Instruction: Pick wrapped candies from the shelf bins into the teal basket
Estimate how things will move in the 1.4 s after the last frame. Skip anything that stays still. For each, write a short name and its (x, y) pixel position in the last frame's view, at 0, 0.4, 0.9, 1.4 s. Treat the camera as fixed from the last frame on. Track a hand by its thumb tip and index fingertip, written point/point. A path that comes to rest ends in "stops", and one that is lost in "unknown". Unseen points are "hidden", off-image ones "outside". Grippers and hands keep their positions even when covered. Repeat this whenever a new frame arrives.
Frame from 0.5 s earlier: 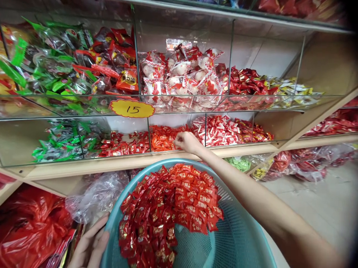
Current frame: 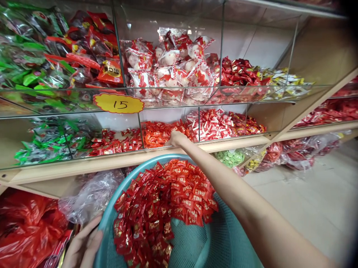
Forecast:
right hand: (163, 147)/(169, 139) (162, 142)/(171, 138) (180, 156)/(182, 154) (187, 193)/(186, 191)

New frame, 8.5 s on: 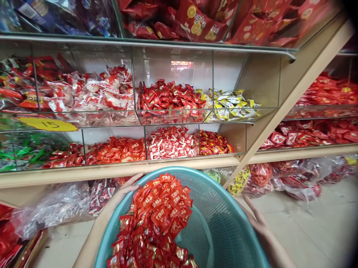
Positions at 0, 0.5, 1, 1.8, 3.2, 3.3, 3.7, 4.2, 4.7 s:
red and white wrapped candy: hidden hidden hidden hidden hidden hidden (180, 174) (190, 196) (188, 197)
left hand: (141, 184)/(144, 173) (140, 192)/(140, 180) (130, 203)/(129, 190) (123, 206)/(124, 194) (150, 176)/(155, 174) stops

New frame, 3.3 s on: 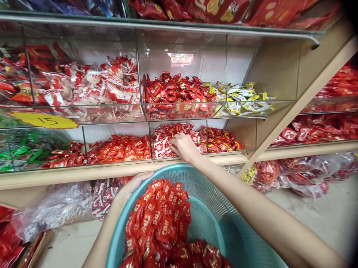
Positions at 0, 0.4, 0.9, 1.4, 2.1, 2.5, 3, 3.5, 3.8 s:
red and white wrapped candy: hidden (189, 173) (197, 195) (196, 197) (194, 200) stops
right hand: (170, 145)/(171, 147) (191, 167)/(186, 168) (198, 200)/(197, 197) (194, 199)/(194, 200) (196, 145)/(192, 141) (195, 145)/(193, 140) (199, 197)/(195, 193) (192, 194)/(189, 187) (188, 149)/(189, 149)

